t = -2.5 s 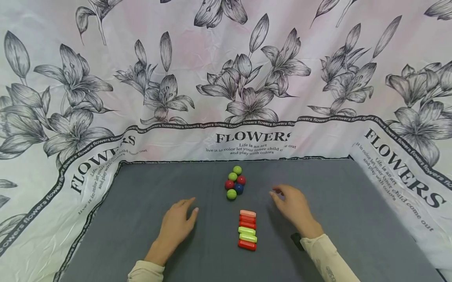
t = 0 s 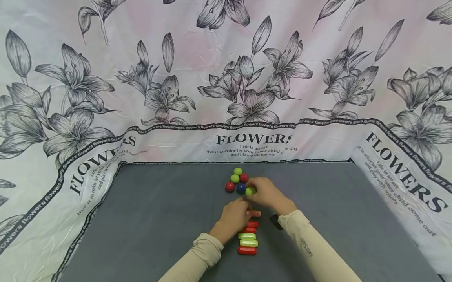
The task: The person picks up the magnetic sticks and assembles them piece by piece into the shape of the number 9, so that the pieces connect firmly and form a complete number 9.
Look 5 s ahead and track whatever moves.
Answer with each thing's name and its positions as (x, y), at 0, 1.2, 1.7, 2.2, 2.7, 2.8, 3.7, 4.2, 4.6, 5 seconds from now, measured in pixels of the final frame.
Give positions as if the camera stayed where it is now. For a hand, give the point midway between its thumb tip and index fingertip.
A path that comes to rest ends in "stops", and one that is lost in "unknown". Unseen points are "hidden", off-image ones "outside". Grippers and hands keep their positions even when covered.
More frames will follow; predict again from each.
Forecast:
green magnetic ball: (250, 192) (260, 206) stops
left hand: (253, 213) (249, 211) (248, 212) (247, 211) (246, 210) (247, 209) (241, 192) (238, 186) (235, 185) (233, 190)
right hand: (251, 192) (261, 206) (259, 206) (259, 207) stops

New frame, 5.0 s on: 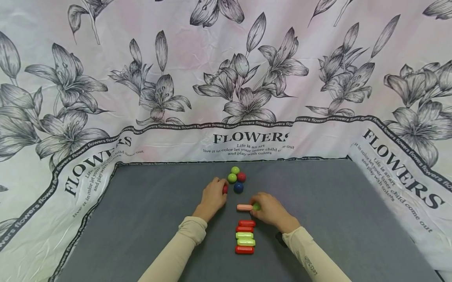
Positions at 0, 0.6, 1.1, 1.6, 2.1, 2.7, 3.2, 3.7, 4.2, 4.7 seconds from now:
red magnetic ball: (225, 189) (230, 202) stops
left hand: (231, 189) (236, 201) (238, 203) (238, 204) (238, 204) (238, 204) (243, 203) (253, 221) stops

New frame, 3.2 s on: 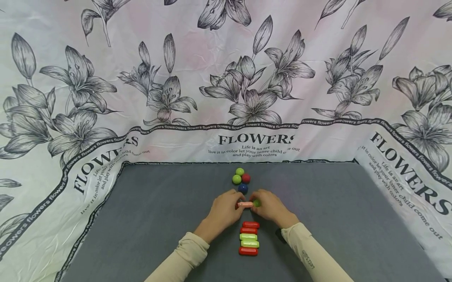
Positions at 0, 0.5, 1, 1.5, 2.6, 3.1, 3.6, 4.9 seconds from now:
red magnetic stick: (251, 225) (255, 226) (255, 224) (254, 224) (247, 221) (234, 216) (231, 212) (230, 210)
left hand: (248, 204) (257, 223) (256, 222) (257, 222) (252, 220) (241, 215) (236, 210) (234, 205)

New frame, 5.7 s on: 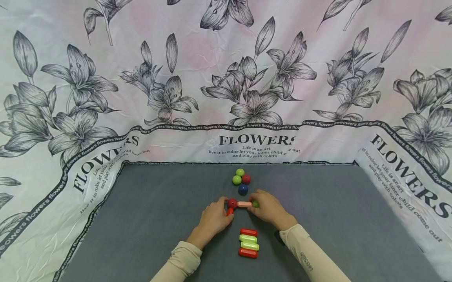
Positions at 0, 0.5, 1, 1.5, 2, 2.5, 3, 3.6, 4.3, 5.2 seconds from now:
blue magnetic ball: (243, 190) (243, 190) (243, 190) (242, 188) (242, 187) (241, 190) (240, 190) (242, 194) (242, 213) (237, 222)
right hand: (252, 204) (247, 193) (243, 188) (239, 182) (239, 186) (240, 190) (241, 189) (241, 194) (242, 211) (236, 219)

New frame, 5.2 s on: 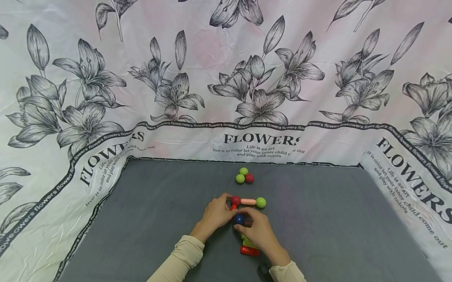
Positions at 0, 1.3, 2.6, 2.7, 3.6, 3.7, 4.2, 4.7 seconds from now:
blue magnetic ball: (239, 220) (235, 224) (234, 224) (234, 224) (233, 226) (233, 226) (233, 228) (234, 223)
left hand: (237, 203) (238, 202) (238, 203) (238, 203) (236, 208) (236, 209) (238, 213) (240, 215)
right hand: (239, 218) (236, 224) (235, 223) (236, 223) (251, 228) stops

